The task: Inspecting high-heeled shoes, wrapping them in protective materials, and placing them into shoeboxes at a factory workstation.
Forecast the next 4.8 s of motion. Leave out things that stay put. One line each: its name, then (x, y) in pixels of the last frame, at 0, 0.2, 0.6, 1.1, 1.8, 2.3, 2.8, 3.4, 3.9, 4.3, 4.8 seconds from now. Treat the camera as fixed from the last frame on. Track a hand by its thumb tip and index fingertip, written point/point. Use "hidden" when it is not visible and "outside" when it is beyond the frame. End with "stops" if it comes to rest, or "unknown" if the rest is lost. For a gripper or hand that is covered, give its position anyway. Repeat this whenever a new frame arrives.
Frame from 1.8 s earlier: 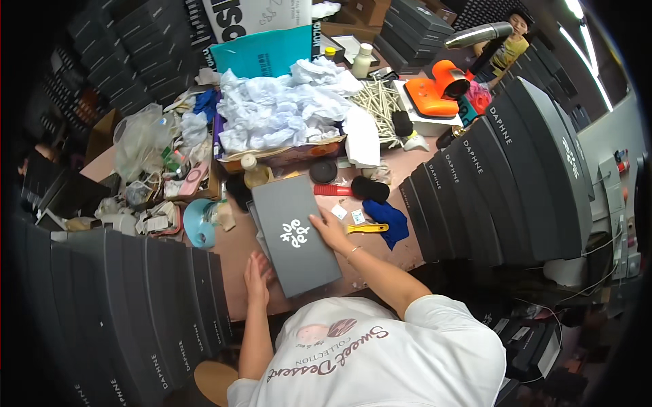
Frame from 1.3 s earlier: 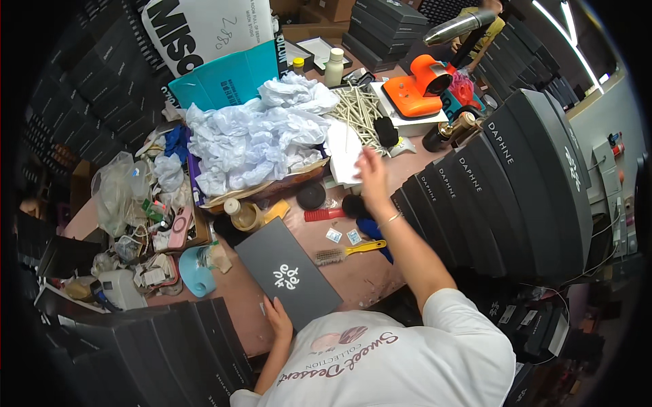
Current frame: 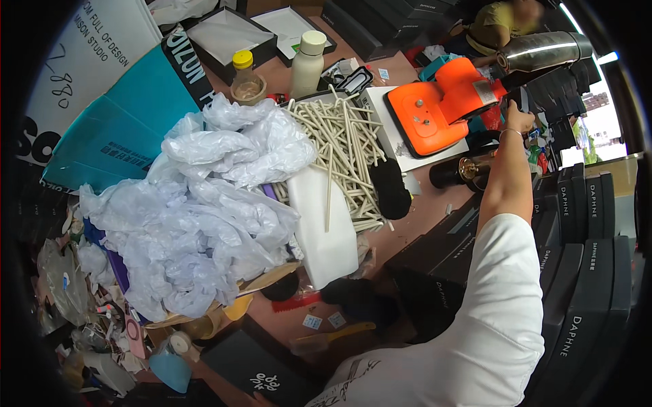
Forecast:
gray shoebox base: hidden hidden hidden (261, 375) (261, 375) (261, 375) (261, 375) (261, 375) (264, 386) outside outside
gray shoebox lid: (260, 374) (260, 374) (260, 374) (260, 374) (260, 374) (260, 374) (260, 374) (260, 374) (259, 390) outside outside
dark smartphone: (515, 100) (506, 113) (479, 136) outside outside (430, 224) (436, 179) hidden hidden hidden hidden
left hand: (258, 394)/(253, 392) (265, 386)/(250, 382) (258, 377)/(241, 370) outside/(274, 392) outside/(300, 389) (273, 378)/(244, 367) (275, 380)/(250, 371) (273, 374)/(245, 366) (246, 395)/(259, 374) outside outside
right hand: (510, 99)/(529, 112) (505, 111)/(519, 127) (481, 140)/(490, 157) outside/(291, 393) outside/(304, 387) (432, 220)/(444, 200) (443, 165)/(448, 161) (443, 160)/(450, 145) (300, 405)/(299, 374) outside outside

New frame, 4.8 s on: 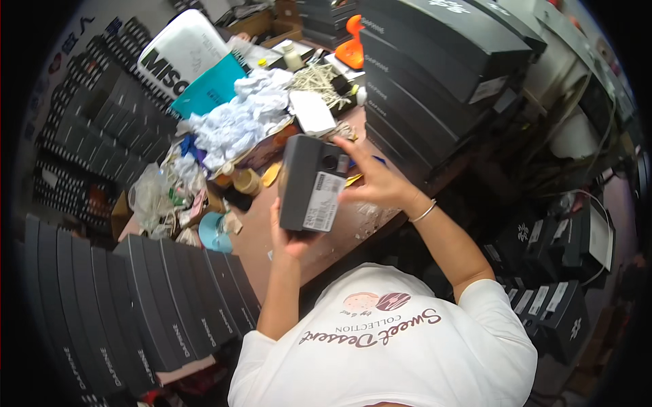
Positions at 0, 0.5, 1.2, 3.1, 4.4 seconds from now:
gray shoebox base: (321, 183) (328, 201) (543, 1) hidden hidden
gray shoebox lid: (295, 181) (291, 177) outside hidden hidden
gray shoebox base: hidden hidden hidden (274, 247) (263, 235)
gray shoebox lid: hidden hidden hidden (256, 232) (246, 218)
left hand: (274, 196)/(306, 185) (268, 203)/(295, 193) (434, 163)/(402, 96) (246, 253)/(255, 238) (219, 238)/(230, 237)
right hand: (335, 191)/(335, 142) (350, 217)/(385, 160) (574, 21)/(565, 23) (305, 233)/(283, 227) (257, 190)/(257, 189)

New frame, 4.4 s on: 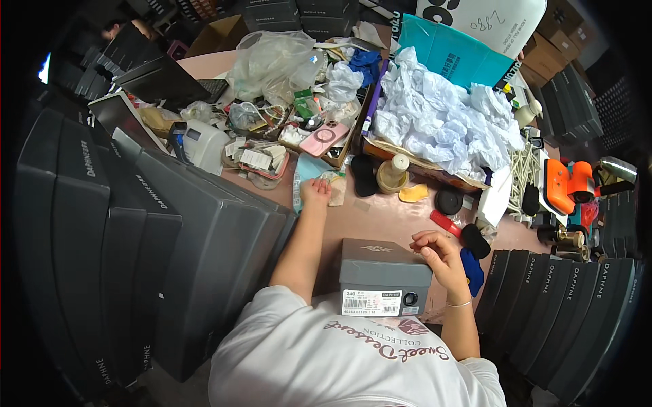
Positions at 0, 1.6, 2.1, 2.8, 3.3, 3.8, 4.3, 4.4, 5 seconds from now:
label strip with blue backing: (309, 178) (356, 213) (347, 182) (334, 196) stops
white barcode sticker: hidden (357, 202) (385, 188) (449, 267) (424, 316) (385, 309) (383, 308) stops
left hand: (304, 175)/(312, 179) (348, 207)/(348, 191) (308, 185)/(318, 180) (348, 286)/(356, 246) (348, 310)/(357, 266) (355, 326)/(363, 270) (362, 322)/(365, 272) (362, 321)/(365, 272) (360, 316)/(362, 272)
right hand: (420, 250)/(419, 245) (377, 199)/(378, 184) (408, 167)/(410, 161) (460, 268)/(469, 265) (434, 306)/(446, 302) (390, 304)/(408, 298) (388, 304)/(406, 296) stops

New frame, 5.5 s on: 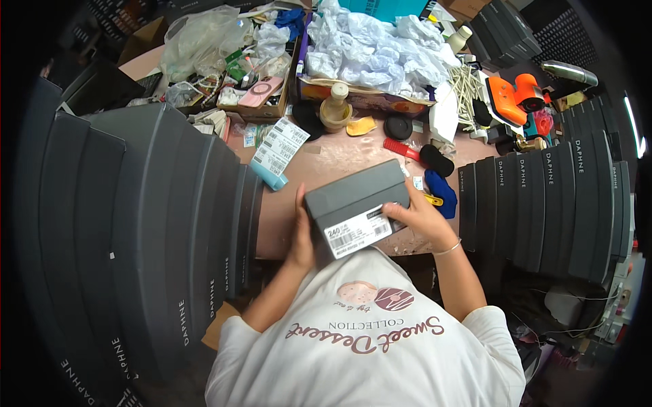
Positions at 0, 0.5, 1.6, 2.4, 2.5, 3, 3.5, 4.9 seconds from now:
gray shoebox base: (362, 222) (350, 201) (388, 187) stops
gray shoebox lid: (356, 188) (348, 192) (306, 199) stops
black heel with leopard strap: hidden hidden (377, 180) (382, 198) (389, 199) (416, 204) (389, 183) (351, 222)
white shoe dust bag: hidden hidden (378, 164) (378, 175) (372, 172) (348, 160) (326, 193) (323, 201)
left hand: (299, 216)/(301, 185) (324, 205)/(315, 206) (367, 221)/(370, 201) (341, 166)/(350, 166) (331, 166)/(341, 163) (253, 145)/(258, 135) (304, 211)/(297, 197) (333, 205)/(343, 203)
right hand: (384, 215)/(396, 168) (376, 228)/(374, 216) (309, 243)/(299, 227) (401, 186)/(402, 177) (393, 205)/(385, 201) (416, 213)/(408, 201) (391, 212)/(386, 203) (346, 255)/(344, 230)

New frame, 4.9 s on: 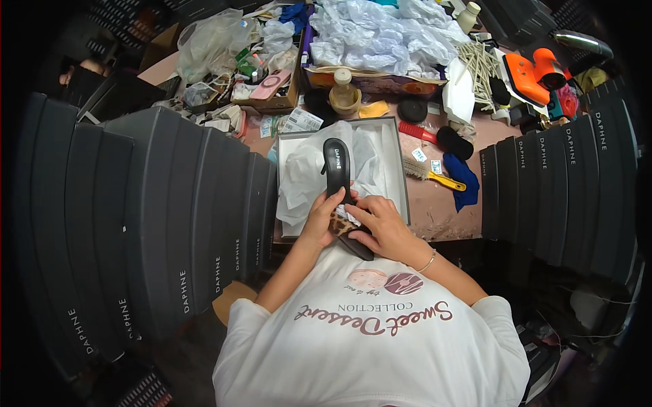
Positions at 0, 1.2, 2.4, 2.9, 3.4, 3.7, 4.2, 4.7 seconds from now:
black heel with leopard strap: (341, 198) hidden (311, 167) stops
black heel with leopard strap: hidden (378, 150) (431, 169) (344, 169) (371, 185) (360, 187) (392, 192) (385, 142)
white shoe dust bag: hidden (354, 146) (362, 119) stops
left hand: (339, 186)/(352, 184) (309, 123)/(322, 120) (401, 188)/(407, 165) (330, 151)/(355, 150) (359, 176)/(376, 179) (349, 177)/(366, 182) (328, 167)/(367, 165) (341, 140)/(366, 138)
right hand: (351, 236)/(349, 210) (413, 161)/(412, 131) (437, 157)/(437, 150) (373, 215)/(370, 207) (374, 207)/(366, 192) (352, 234)/(353, 207) (377, 171)/(368, 176) (430, 183)/(433, 175)

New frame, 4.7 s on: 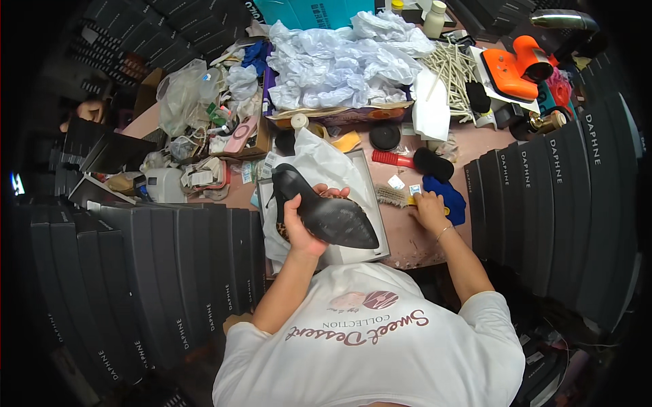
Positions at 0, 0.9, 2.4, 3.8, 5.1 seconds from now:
black heel with leopard strap: (280, 219) (280, 219) (291, 217) (304, 225) (316, 222)
black heel with leopard strap: (321, 209) (362, 228) (317, 242) stops
yellow-handled brush: (407, 199) (410, 214) stops
black oval sponge: (433, 164) (433, 164) (379, 217) (342, 202) (322, 230)
blue cloth: (446, 198) (437, 199) (438, 210) stops
left hand: (299, 195)/(324, 188) (342, 226)/(349, 210) (302, 208)/(296, 201) (281, 201)/(299, 203) (306, 223)/(313, 211)
right hand: (414, 208)/(417, 200) (439, 195)/(449, 185) (385, 226)/(379, 211) (359, 223)/(344, 201) (334, 244)/(323, 233)

